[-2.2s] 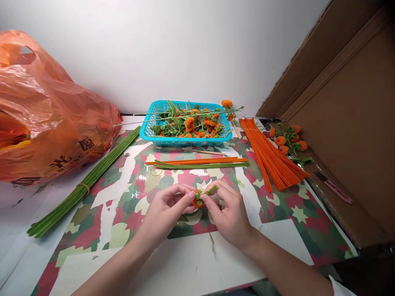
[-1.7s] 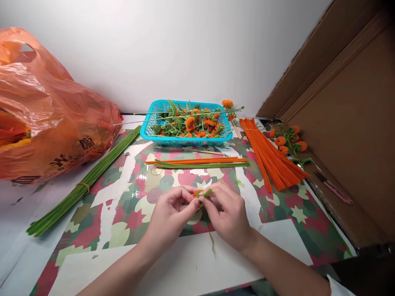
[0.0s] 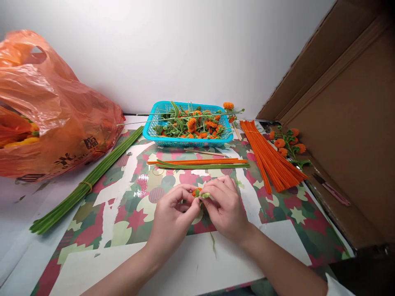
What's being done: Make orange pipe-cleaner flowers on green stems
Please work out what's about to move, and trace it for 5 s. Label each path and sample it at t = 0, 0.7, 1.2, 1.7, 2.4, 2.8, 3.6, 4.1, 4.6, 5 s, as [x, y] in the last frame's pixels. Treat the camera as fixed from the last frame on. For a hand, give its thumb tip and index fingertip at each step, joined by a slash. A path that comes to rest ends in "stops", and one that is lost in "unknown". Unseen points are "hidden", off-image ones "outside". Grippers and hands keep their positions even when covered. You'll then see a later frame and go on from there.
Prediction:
orange pipe-cleaner flower with green stem: [199, 194] [200, 194] [199, 193] [177, 178] [192, 192] [198, 190] [197, 195] [197, 195] [196, 200] [196, 199]
roll of green floral tape: [195, 215] [195, 215] [195, 215] [214, 186] [209, 186] stops
left hand: [199, 199]/[194, 210] [200, 197]/[200, 191] [194, 194]/[198, 186] [175, 176]/[176, 176] [191, 195]/[195, 188] [198, 197]/[202, 194] [196, 195]/[195, 199] [196, 193]/[194, 200] [197, 196]/[195, 202] [199, 194]/[194, 196]
right hand: [205, 194]/[200, 201] [206, 191]/[205, 197] [209, 190]/[206, 194] [219, 196]/[219, 198] [202, 193]/[202, 198] [200, 194]/[199, 199] [203, 194]/[200, 200] [199, 194]/[200, 200] [200, 194]/[199, 199] [201, 192]/[198, 198]

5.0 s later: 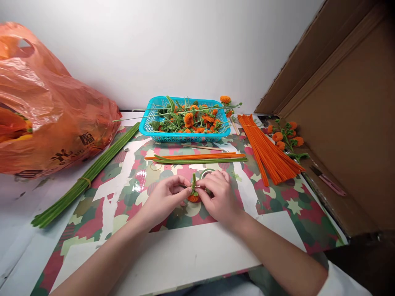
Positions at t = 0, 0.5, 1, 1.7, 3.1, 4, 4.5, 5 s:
orange pipe-cleaner flower with green stem: [194, 192] [194, 190] [195, 189] [194, 186] [194, 187] [194, 203] [198, 188] [198, 186]
left hand: [196, 187]/[191, 189] [196, 186]/[192, 187] [199, 187]/[195, 189] [191, 186]/[191, 189] [193, 190]/[194, 192] [197, 196]/[194, 200] [196, 192]/[192, 185] [197, 187]/[196, 180]
right hand: [199, 185]/[196, 191] [199, 184]/[196, 189] [200, 184]/[197, 189] [197, 183]/[196, 188] [200, 188]/[204, 195] [193, 196]/[196, 203] [202, 183]/[201, 187] [202, 185]/[204, 189]

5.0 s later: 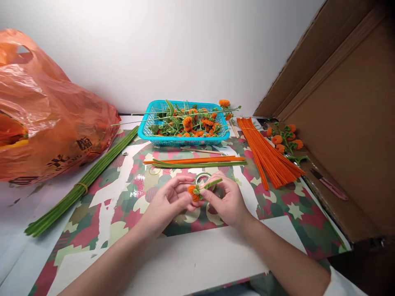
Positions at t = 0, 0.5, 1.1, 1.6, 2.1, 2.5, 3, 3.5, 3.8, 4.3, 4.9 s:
orange pipe-cleaner flower with green stem: [197, 191] [197, 195] [198, 195] [198, 191] [197, 196] [191, 195] [191, 207] [191, 198] [191, 207] [193, 197] [192, 207]
left hand: [197, 193]/[195, 184] [195, 187]/[202, 211] [197, 191]/[196, 199] [201, 201]/[199, 184] [195, 189]/[202, 195] [196, 196]/[193, 197] [196, 197]/[191, 208] [195, 199]/[193, 203] [196, 205]/[192, 211] [196, 203]/[197, 198] [195, 203]/[192, 210]
right hand: [201, 190]/[203, 195] [199, 191]/[201, 199] [201, 189]/[200, 194] [203, 187]/[207, 194] [203, 191]/[204, 198] [198, 193]/[200, 201] [194, 199]/[201, 204] [196, 195]/[202, 202] [194, 202]/[198, 205] [198, 194]/[200, 197] [198, 200]/[198, 202]

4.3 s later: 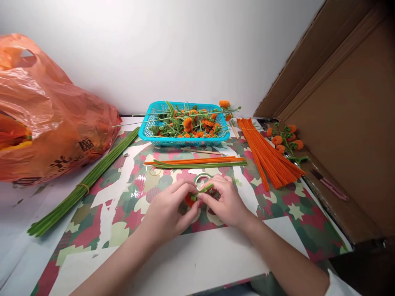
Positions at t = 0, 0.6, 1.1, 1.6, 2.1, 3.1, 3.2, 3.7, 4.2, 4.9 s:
orange pipe-cleaner flower with green stem: [193, 197] [192, 207] [194, 195] [193, 210] [196, 191] [197, 193] [197, 200] [197, 200] [189, 215] [190, 207]
left hand: [196, 203]/[197, 199] [195, 203]/[192, 211] [195, 195]/[195, 196] [199, 205]/[195, 213] [196, 194]/[197, 194] [198, 194]/[199, 199] [199, 195]/[198, 203] [200, 195]/[199, 196] [197, 207]/[191, 214] [199, 199]/[194, 208]
right hand: [198, 194]/[200, 198] [198, 201]/[198, 202] [200, 190]/[202, 197] [198, 199]/[199, 202] [200, 188]/[197, 192] [201, 188]/[202, 195] [199, 191]/[202, 196] [200, 189]/[201, 196] [197, 200]/[194, 205] [200, 195]/[200, 202]

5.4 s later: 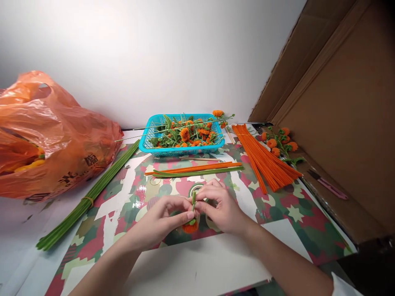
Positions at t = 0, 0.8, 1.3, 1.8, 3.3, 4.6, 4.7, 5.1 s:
orange pipe-cleaner flower with green stem: [192, 220] [187, 234] [186, 207] [184, 234] [186, 208] [186, 230] [189, 218] [186, 217]
left hand: [198, 213]/[193, 222] [196, 222]/[195, 233] [199, 207]/[197, 208] [194, 222]/[191, 234] [195, 207]/[196, 215] [198, 215]/[198, 233] [200, 211]/[199, 218] [195, 204]/[197, 215]
right hand: [195, 203]/[194, 211] [191, 209]/[192, 216] [197, 198]/[198, 204] [192, 210]/[193, 215] [197, 198]/[197, 204] [195, 206]/[196, 209] [198, 198]/[198, 204] [196, 200]/[195, 205]

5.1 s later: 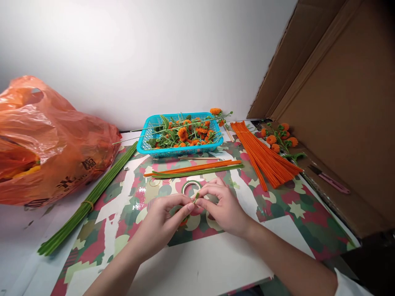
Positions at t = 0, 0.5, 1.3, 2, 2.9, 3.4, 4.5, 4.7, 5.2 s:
orange pipe-cleaner flower with green stem: [186, 217] [185, 212] [179, 210] [180, 228] [177, 241] [181, 208] [181, 211] [175, 240] [176, 232]
left hand: [194, 204]/[197, 215] [197, 207]/[196, 212] [193, 207]/[192, 208] [194, 208]/[194, 219] [194, 214]/[191, 226] [187, 201]/[190, 203] [189, 205]/[190, 217] [194, 217]/[190, 240] [193, 208]/[190, 226]
right hand: [196, 200]/[195, 205] [195, 200]/[196, 204] [196, 199]/[194, 203] [195, 202]/[195, 204] [192, 207]/[194, 211] [196, 197]/[196, 201] [197, 200]/[193, 203] [193, 209]/[194, 213] [194, 203]/[192, 209]

